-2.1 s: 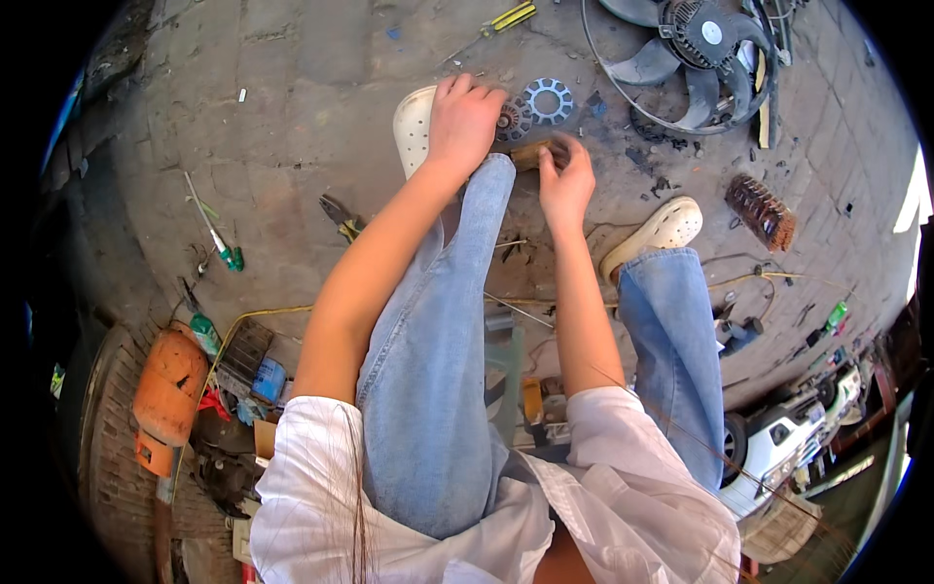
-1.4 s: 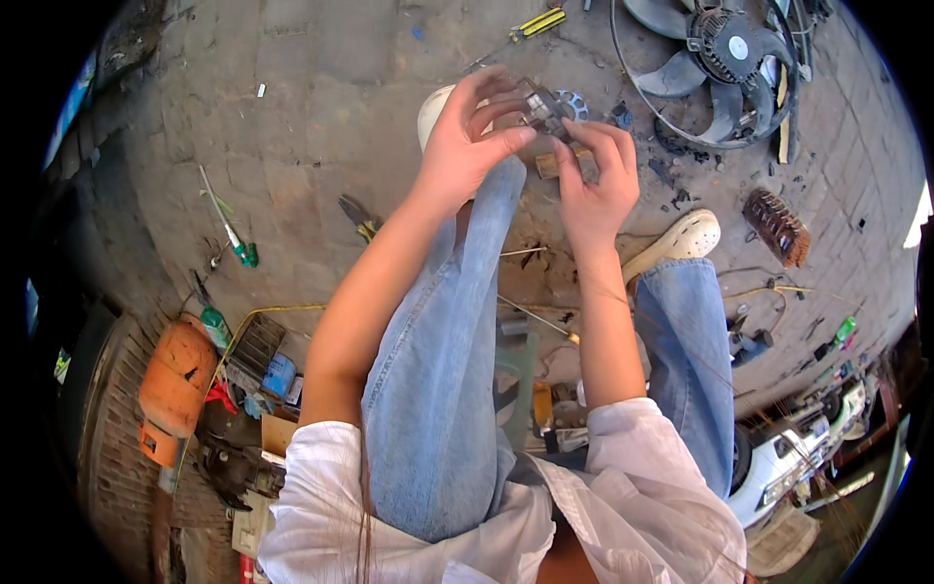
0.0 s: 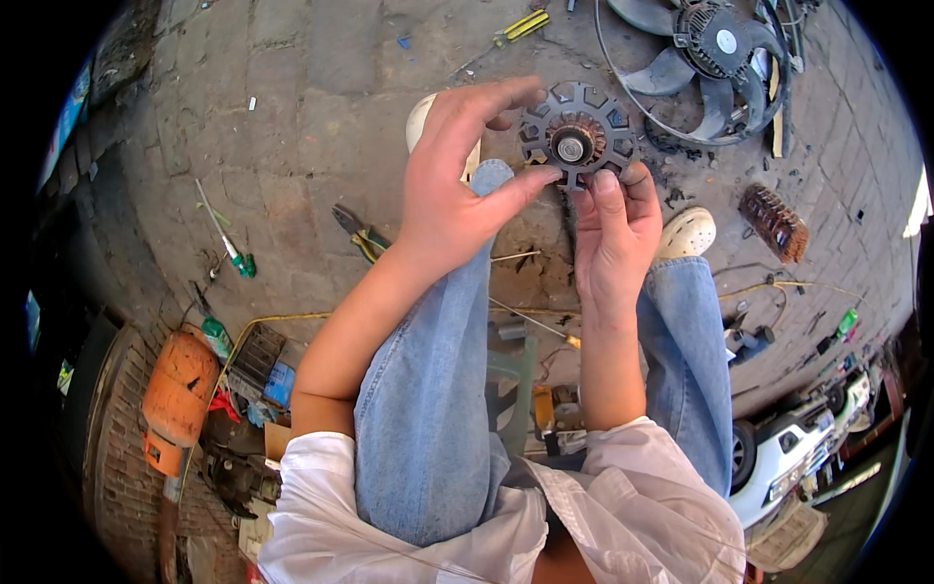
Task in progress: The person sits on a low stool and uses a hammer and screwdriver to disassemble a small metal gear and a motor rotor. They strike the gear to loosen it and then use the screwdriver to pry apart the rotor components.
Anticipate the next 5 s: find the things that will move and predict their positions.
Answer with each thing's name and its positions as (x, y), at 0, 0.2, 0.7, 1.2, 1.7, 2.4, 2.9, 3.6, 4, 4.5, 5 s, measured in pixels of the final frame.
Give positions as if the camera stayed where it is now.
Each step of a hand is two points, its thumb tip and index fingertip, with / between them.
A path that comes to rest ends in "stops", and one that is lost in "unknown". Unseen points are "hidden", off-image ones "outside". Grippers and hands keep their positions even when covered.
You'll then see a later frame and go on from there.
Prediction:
motor rotor with copper commutator: (575, 137) (571, 141) (567, 134) (554, 131) (542, 134) (507, 104) (490, 108) (493, 112) (578, 99) (558, 101) (513, 116)
yellow and black striped screwdriver: (509, 35) (509, 35) (509, 35) (509, 35) (509, 35) (509, 35) (509, 35) (509, 35) (509, 35) (508, 23) (417, 62)
left hand: (542, 171)/(526, 79) (555, 173)/(523, 73) (535, 147)/(521, 84) (524, 137)/(523, 91) (549, 180)/(534, 88) (530, 138)/(498, 69) (505, 126)/(476, 69) (505, 135)/(486, 76) (510, 53)/(506, 27) (501, 37)/(499, 14) (430, 77)/(415, 57)
right hand: (607, 182)/(616, 167) (601, 171)/(602, 161) (599, 167)/(609, 158) (580, 170)/(598, 161) (590, 152)/(561, 141) (566, 178)/(562, 177) (562, 190)/(561, 190) (566, 192)/(568, 191) (564, 206)/(589, 201) (548, 116)/(569, 79) (525, 106)/(524, 103)

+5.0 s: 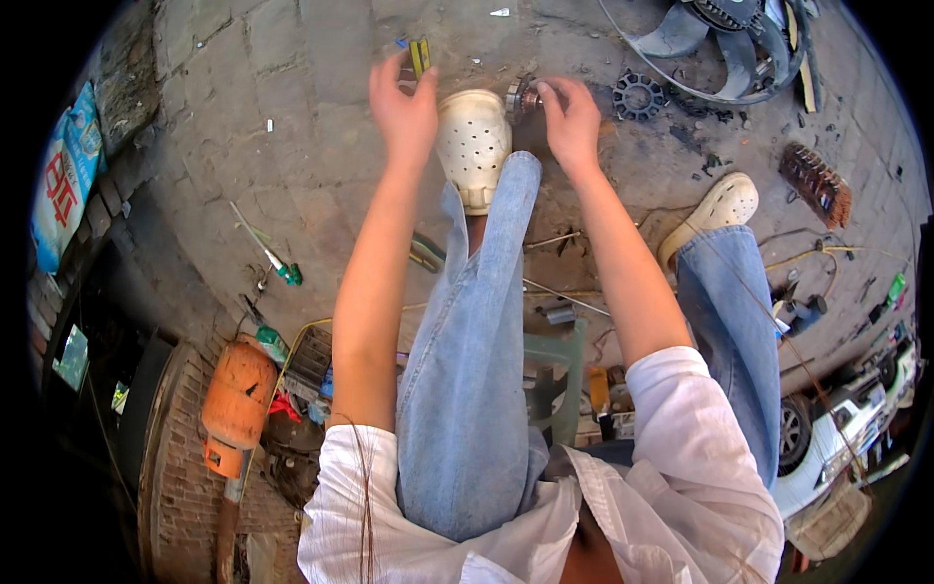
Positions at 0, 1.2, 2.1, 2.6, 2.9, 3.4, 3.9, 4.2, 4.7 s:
rusty hammer with dark handle: (582, 144) (582, 144) (582, 144) (582, 144) (584, 142) (586, 143) (592, 143) (619, 161) (470, 206)
yellow and black striped screwdriver: (417, 61) (481, 117) (481, 97) (491, 99) (479, 120) (494, 111) (485, 109) (489, 118) (505, 118)
left hand: (434, 73)/(414, 56) (475, 132)/(482, 105) (473, 106)/(481, 82) (487, 109)/(493, 85) (498, 124)/(488, 111) (511, 116)/(504, 103) (508, 111)/(504, 101) (513, 118)/(510, 107) (513, 133)/(511, 120)
right hand: (538, 87)/(537, 84) (596, 146)/(605, 137) (595, 202)/(615, 190) (595, 201)/(615, 190) (595, 201)/(615, 192) (596, 202)/(615, 192) (592, 202)/(591, 221) (598, 241)/(595, 260) (495, 301)/(527, 292)

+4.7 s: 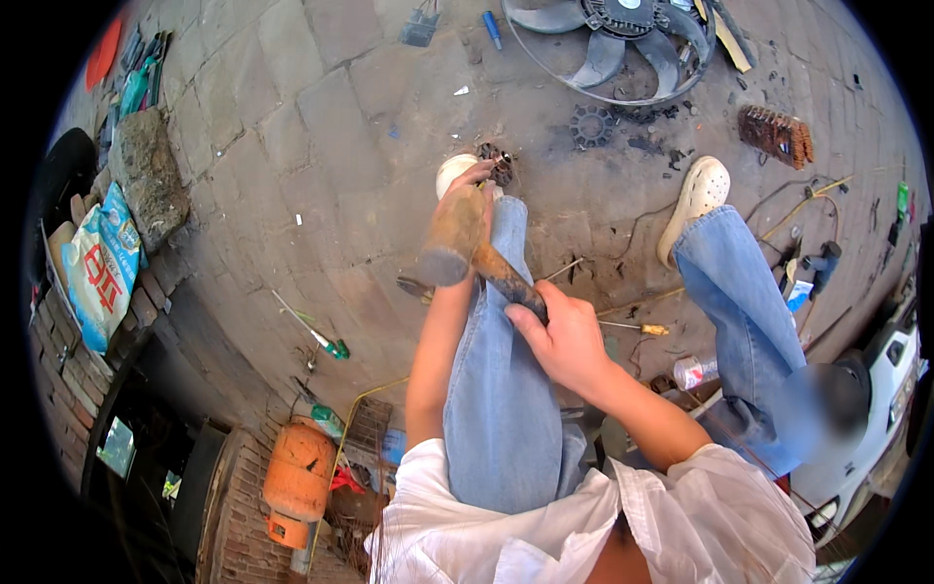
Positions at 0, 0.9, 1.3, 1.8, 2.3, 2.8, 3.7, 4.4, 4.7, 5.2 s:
motor rotor with copper commutator: (496, 164) (496, 164) (496, 164) (496, 164) (496, 164) (496, 164) (496, 164) (496, 164) (505, 157) (535, 154)
rusty hammer with dark handle: (458, 238) (472, 230) (451, 241) (431, 259) (489, 258) (435, 310) (495, 193) (610, 181) stops
yellow and black striped screwdriver: (483, 174) (462, 193) (478, 183) (470, 189) (489, 185) (491, 179) (462, 184) (471, 179) (461, 187) (516, 202)
left hand: (493, 184)/(489, 174) (491, 198)/(476, 178) (492, 182)/(483, 170) (481, 191)/(474, 173) (505, 182)/(500, 161) (505, 177)/(500, 161) (490, 178)/(483, 160) (483, 189)/(452, 198) (474, 191)/(448, 199) (527, 214)/(512, 206)
right hand: (506, 317)/(532, 306) (522, 296)/(556, 296) (506, 317)/(541, 311) (499, 313)/(531, 306) (536, 322)/(563, 314) (502, 354)/(535, 329) (536, 264)/(565, 272) (617, 243)/(632, 242) (565, 214)/(574, 205) (521, 184)/(527, 193)

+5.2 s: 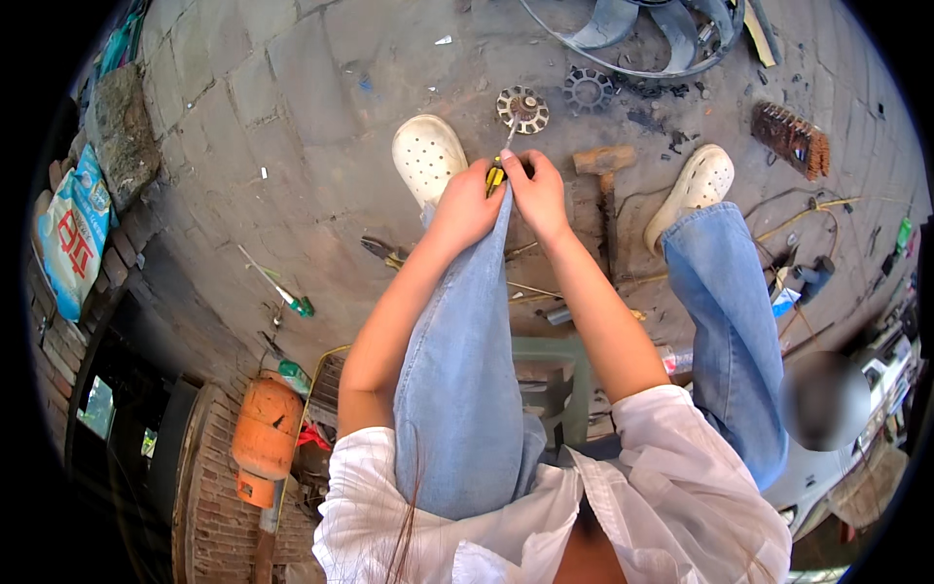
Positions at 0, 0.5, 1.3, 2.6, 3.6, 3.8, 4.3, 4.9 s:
motor rotor with copper commutator: (521, 109) (521, 109) (510, 148) (563, 169) (542, 96) (540, 90) (740, 459) outside
yellow and black striped screwdriver: (498, 169) (555, 182) (552, 189) (516, 236) (802, 417) (802, 417) (826, 421) outside
left hand: (508, 185)/(493, 174) (500, 130)/(489, 126) (510, 160)/(505, 125) (440, 146)/(439, 122) (530, 113)/(514, 61) (527, 103)/(519, 49) (717, 425)/(714, 279) outside
right hand: (504, 151)/(511, 161) (546, 188)/(552, 176) (542, 194)/(559, 185) (530, 256)/(514, 249) (793, 436)/(781, 405) (794, 437)/(783, 406) (820, 445)/(815, 391) outside

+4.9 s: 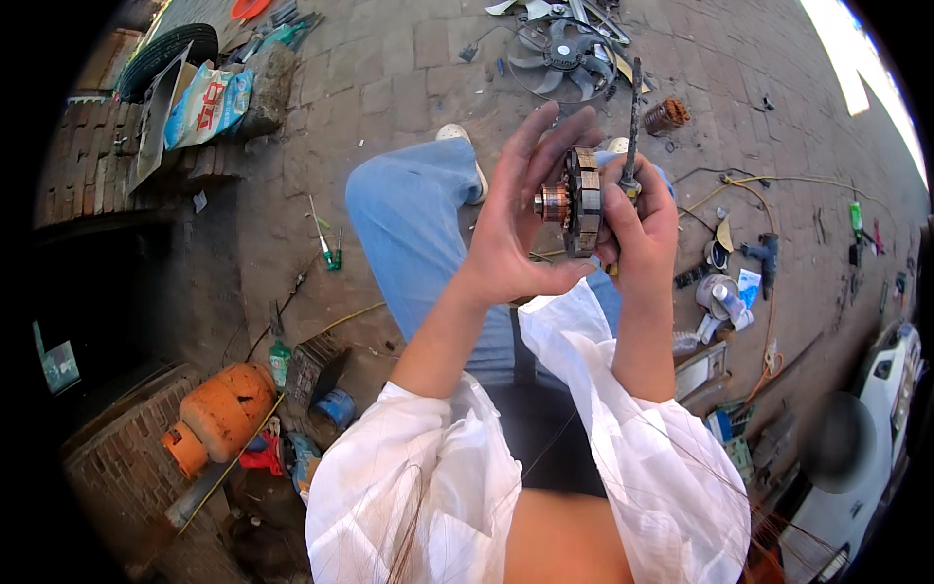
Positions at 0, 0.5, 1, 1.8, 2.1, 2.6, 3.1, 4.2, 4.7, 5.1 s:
motor rotor with copper commutator: (575, 203) (595, 230) (583, 285) (577, 301) (578, 287) (585, 275) (578, 271) (538, 280) (487, 238) (440, 220)
yellow and black striped screwdriver: (629, 175) (662, 251) (661, 310) (655, 347) (657, 329) (662, 302) (656, 302) (613, 264) (564, 273) (542, 280)
left hand: (594, 273)/(545, 101) (548, 290)/(581, 144) (530, 374)/(611, 148) (513, 414)/(599, 169) (533, 374)/(598, 171) (583, 369)/(586, 172) (582, 343)/(583, 176) (584, 324)/(512, 156) (424, 188)/(511, 173) (401, 189)/(452, 173)
right hand: (605, 183)/(606, 180) (621, 233)/(640, 228) (597, 301)/(631, 284) (584, 313)/(633, 315) (589, 311)/(630, 302) (602, 288)/(631, 279) (600, 297)/(631, 281) (603, 266)/(575, 236) (550, 244)/(531, 244) (544, 298)/(542, 265)

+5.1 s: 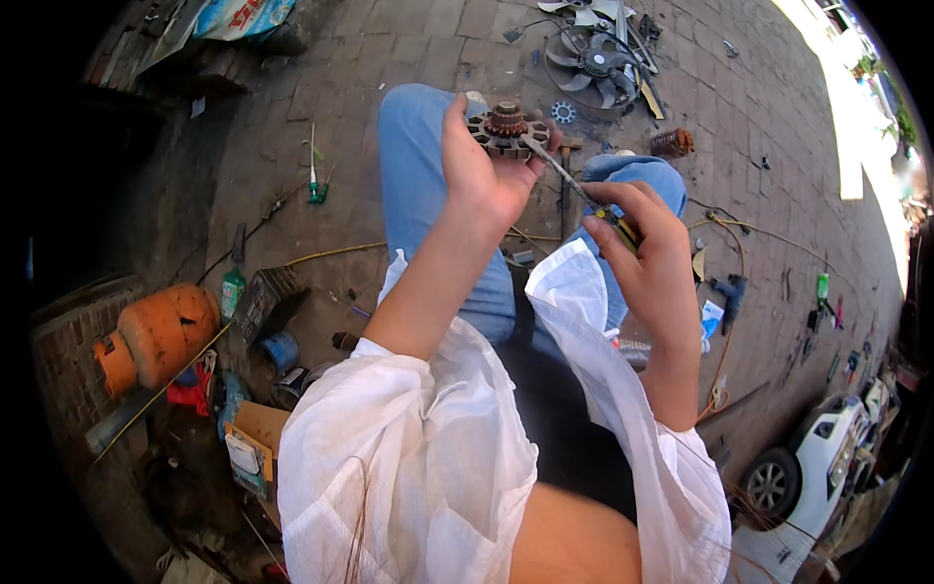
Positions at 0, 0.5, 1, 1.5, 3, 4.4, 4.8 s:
motor rotor with copper commutator: (508, 130) (512, 135) (518, 130) (510, 131) (505, 126) (543, 148) (518, 132)
yellow and black striped screwdriver: (594, 206) (583, 196) (597, 191) (604, 174) (553, 196) (597, 182) (604, 206)
left hand: (465, 101)/(519, 102) (463, 104)/(518, 102) (478, 96)/(531, 104) (470, 105)/(524, 110) (469, 97)/(514, 90) (527, 107)/(552, 123) (502, 98)/(522, 106)
right hand: (593, 222)/(596, 193) (587, 215)/(586, 190) (600, 209)/(600, 180) (612, 191)/(611, 173) (555, 204)/(535, 228) (570, 179)/(592, 164) (596, 217)/(606, 199)

